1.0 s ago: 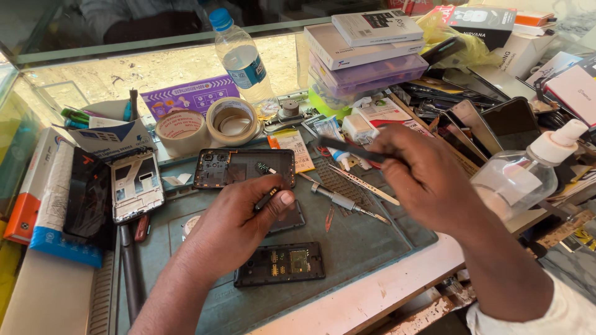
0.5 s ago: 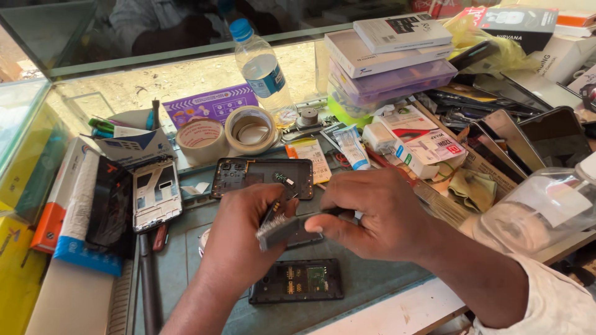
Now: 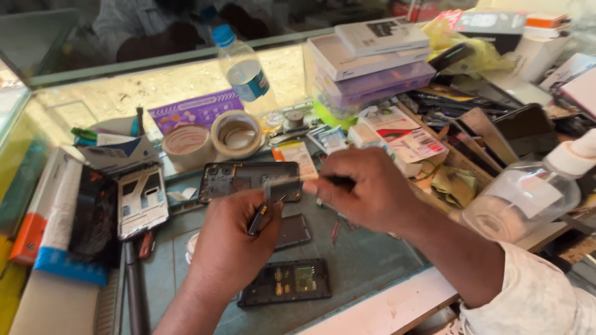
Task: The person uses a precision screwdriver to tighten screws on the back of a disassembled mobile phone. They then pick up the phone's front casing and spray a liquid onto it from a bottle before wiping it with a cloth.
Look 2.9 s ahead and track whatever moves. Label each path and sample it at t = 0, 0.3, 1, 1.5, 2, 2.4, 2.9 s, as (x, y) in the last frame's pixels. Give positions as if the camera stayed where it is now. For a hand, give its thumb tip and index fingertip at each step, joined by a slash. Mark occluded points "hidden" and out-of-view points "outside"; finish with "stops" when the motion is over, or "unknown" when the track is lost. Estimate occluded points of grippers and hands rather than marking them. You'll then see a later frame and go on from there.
small black cleaning brush: (307, 186) (310, 183) (296, 201) (294, 212) (290, 223) (306, 188) (299, 192)
left hand: (274, 211)/(260, 222) (273, 215)/(264, 219) (274, 221)/(262, 226) (272, 222)/(272, 215) (270, 229)/(265, 226) (269, 228)/(258, 231) (273, 223)/(259, 225)
right hand: (301, 195)/(325, 200) (306, 195)/(328, 195) (299, 206)/(324, 205) (300, 210)/(325, 211) (300, 214)/(324, 212) (301, 199)/(326, 199) (302, 200)/(326, 202)

